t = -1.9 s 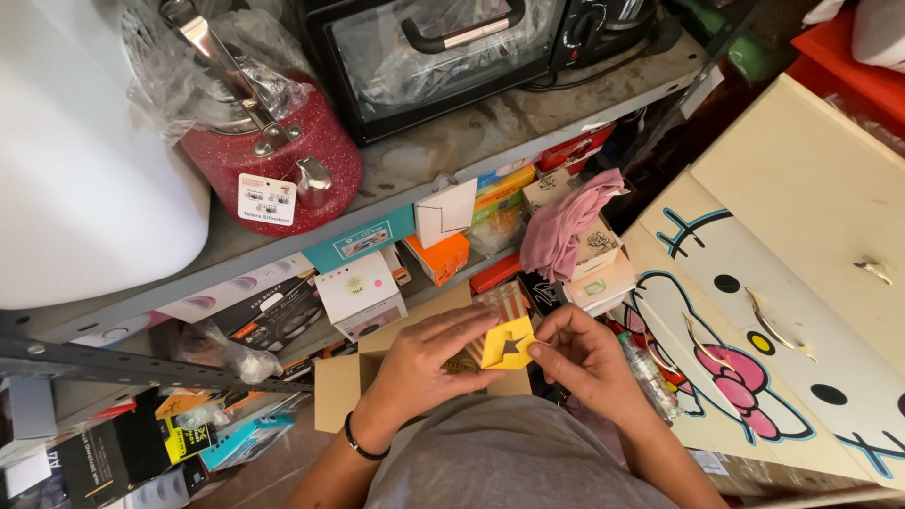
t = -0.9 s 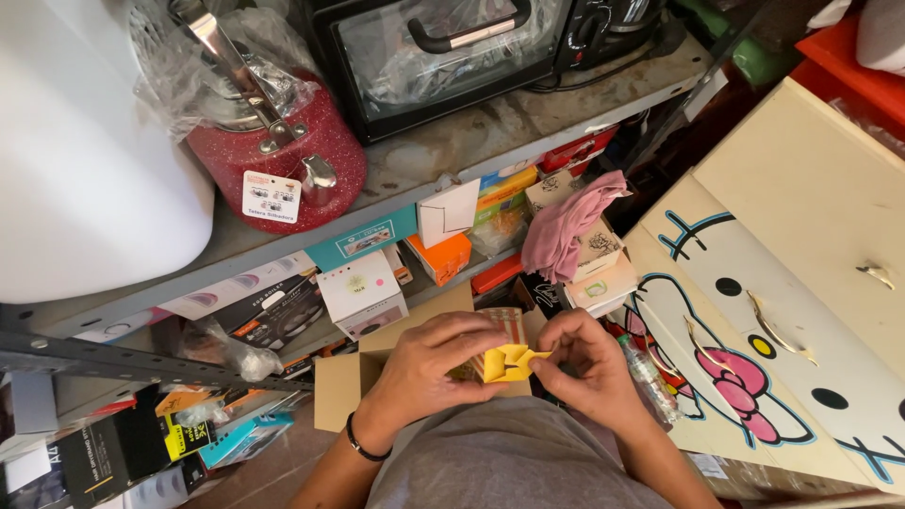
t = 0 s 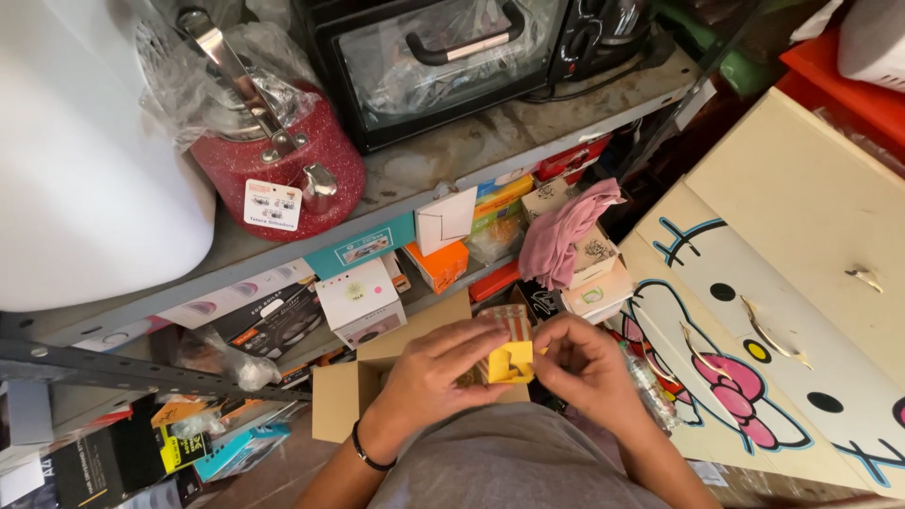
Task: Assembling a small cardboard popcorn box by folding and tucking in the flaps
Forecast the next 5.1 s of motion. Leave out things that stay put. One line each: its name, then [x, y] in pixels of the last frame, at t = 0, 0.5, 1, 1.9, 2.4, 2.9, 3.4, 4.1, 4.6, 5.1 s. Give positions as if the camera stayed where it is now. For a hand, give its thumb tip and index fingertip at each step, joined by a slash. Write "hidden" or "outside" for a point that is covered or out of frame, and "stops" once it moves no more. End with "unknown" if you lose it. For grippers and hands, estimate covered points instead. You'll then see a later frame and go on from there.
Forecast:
small striped cardboard popcorn box: [505, 349] [504, 349] [507, 353] [507, 357] [506, 355] [505, 352] [515, 324] stops
left hand: [513, 388]/[506, 338] [510, 381]/[503, 333] [509, 387]/[508, 338] [517, 391]/[513, 342] [503, 383]/[509, 357] [504, 385]/[486, 345] [502, 382]/[502, 355] [500, 377]/[504, 359] [497, 380]/[498, 361] [499, 379]/[496, 370]
right hand: [530, 360]/[535, 354] [536, 359]/[538, 354] [530, 366]/[539, 345] [518, 381]/[512, 345] [520, 400]/[537, 334] [515, 377]/[533, 337] [525, 375]/[523, 357] [525, 376]/[520, 361] [504, 397]/[518, 364] [522, 384]/[560, 309]

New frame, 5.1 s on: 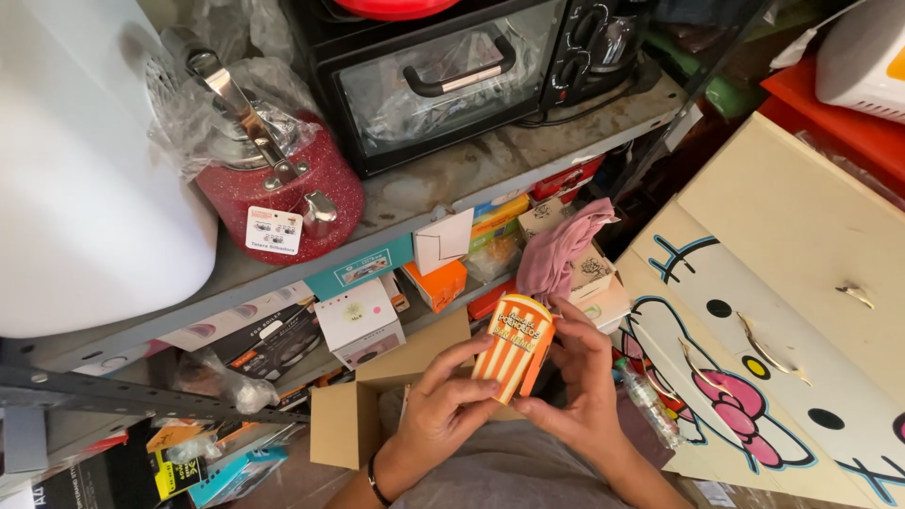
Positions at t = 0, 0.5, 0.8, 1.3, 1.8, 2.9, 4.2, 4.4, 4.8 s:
left hand: [498, 398]/[494, 389] [498, 396]/[486, 385] [501, 400]/[489, 389] [496, 401]/[483, 392] [499, 396]/[490, 386] [504, 397]/[524, 375] [501, 384]/[481, 373] [496, 385]/[482, 367] [501, 381]/[487, 369]
right hand: [521, 403]/[557, 328] [520, 401]/[564, 334] [517, 403]/[560, 335] [517, 399]/[559, 330] [509, 394]/[544, 327] [526, 386]/[556, 321] [501, 398]/[527, 332] [498, 397]/[528, 332] [495, 393]/[519, 333]

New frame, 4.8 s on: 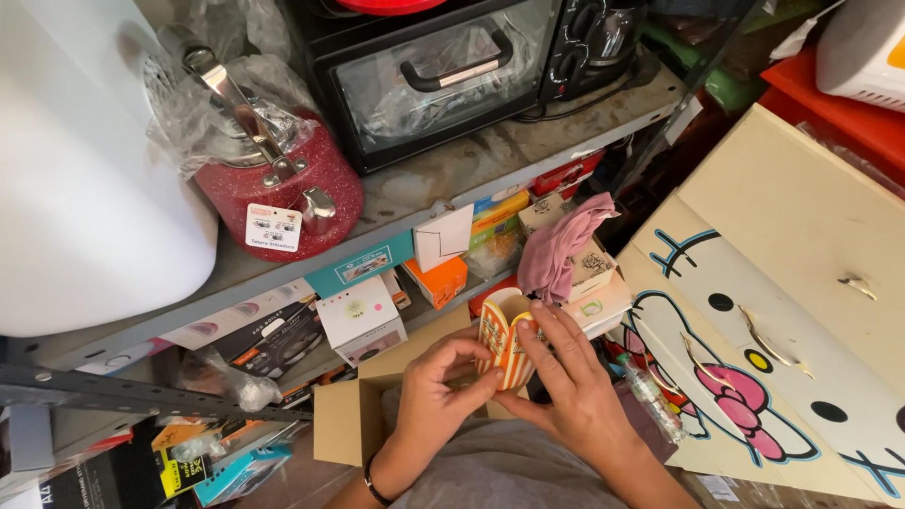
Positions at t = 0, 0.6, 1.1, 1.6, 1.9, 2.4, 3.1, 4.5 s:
small striped cardboard popcorn box: [506, 341] [505, 338] [492, 333] [522, 357] [508, 384] [518, 389] [518, 388] [512, 438]
left hand: [501, 375]/[488, 362] [504, 375]/[485, 363] [478, 345]/[488, 335] [490, 386]/[474, 406] [517, 422]/[511, 353] [511, 417]/[510, 390] [511, 419]/[499, 387] [514, 436]/[501, 399]
right hand: [496, 386]/[518, 326] [494, 413]/[513, 330] [503, 403]/[517, 325] [529, 391]/[530, 322] [513, 422]/[521, 335] [518, 427]/[537, 384] [521, 424]/[546, 396] [531, 457]/[539, 401]

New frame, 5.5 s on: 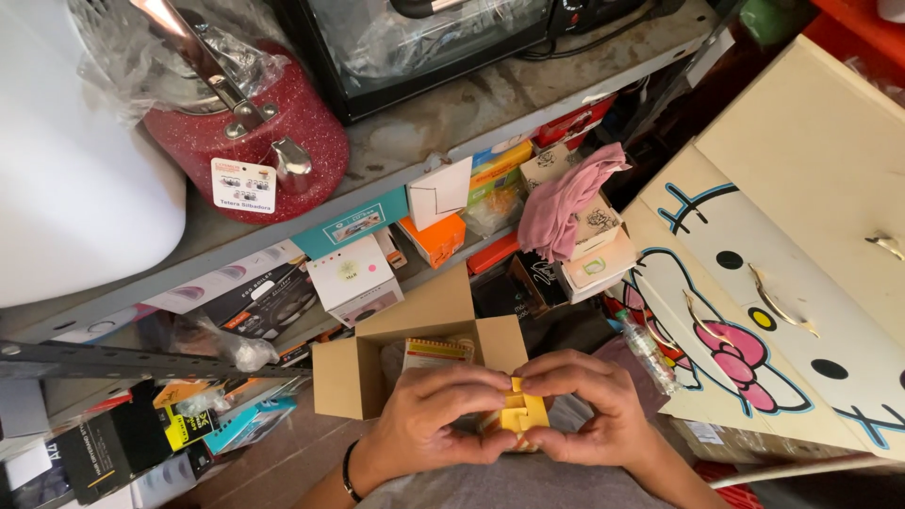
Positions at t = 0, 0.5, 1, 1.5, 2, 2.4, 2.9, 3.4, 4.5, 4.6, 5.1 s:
left hand: [517, 440]/[506, 402] [516, 425]/[502, 405] [509, 427]/[496, 413] [508, 427]/[506, 408] [509, 429]/[508, 419] [506, 419]/[500, 415] [507, 419]/[498, 411] [516, 432]/[493, 417] [520, 437]/[500, 388] [521, 435]/[506, 398] [514, 430]/[512, 419]
right hand: [528, 440]/[523, 389] [525, 433]/[520, 386] [523, 411]/[518, 381] [526, 425]/[519, 389] [524, 433]/[523, 400] [526, 449]/[527, 416] [524, 449]/[533, 423] [528, 439]/[533, 424] [526, 439]/[529, 389] [529, 434]/[531, 388] [529, 434]/[530, 395]

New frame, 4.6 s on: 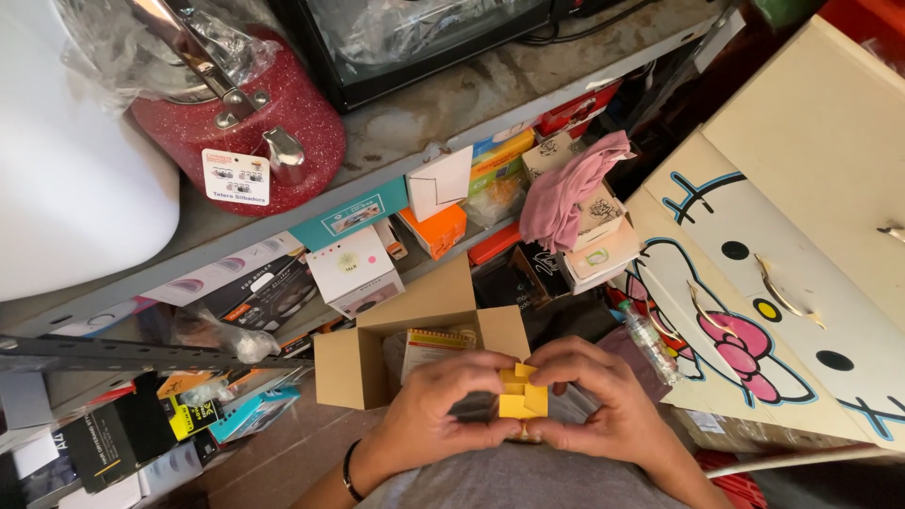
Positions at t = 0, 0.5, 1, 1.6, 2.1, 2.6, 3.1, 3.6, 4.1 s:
small striped cardboard popcorn box: [522, 403] [521, 407] [521, 410] [522, 413] [521, 414] [533, 422] [512, 364] [527, 322] [524, 301]
left hand: [520, 429]/[505, 392] [513, 425]/[511, 414] [507, 405]/[493, 408] [517, 423]/[501, 403] [519, 409]/[508, 388] [540, 406]/[539, 383] [491, 329]/[508, 302] [477, 299]/[505, 302] [488, 303]/[513, 298]
right hand: [528, 429]/[531, 382] [529, 428]/[530, 389] [530, 427]/[530, 387] [532, 433]/[534, 392] [529, 421]/[533, 394] [556, 411]/[560, 391] [540, 439]/[548, 319] [524, 360]/[561, 285] [510, 339]/[548, 258]

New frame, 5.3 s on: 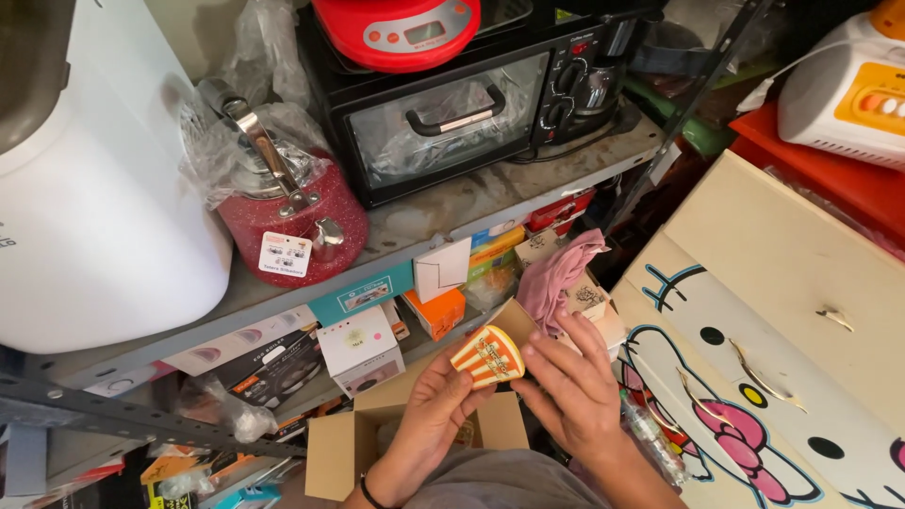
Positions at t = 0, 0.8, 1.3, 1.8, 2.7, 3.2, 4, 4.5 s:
small striped cardboard popcorn box: [495, 351] [497, 362] [507, 350] [508, 360] [489, 382] [497, 412] [493, 450] [489, 454]
left hand: [469, 372]/[473, 340] [473, 383]/[477, 348] [482, 380]/[485, 349] [520, 416]/[490, 345] [485, 411]/[475, 353] [492, 425]/[474, 396] [510, 441]/[500, 402] [497, 445]/[491, 422]
right hand: [514, 383]/[527, 350] [513, 401]/[532, 323] [503, 388]/[534, 308] [530, 339]/[494, 343] [519, 393]/[516, 359] [526, 396]/[509, 379] [517, 427]/[507, 397] [521, 434]/[503, 410]

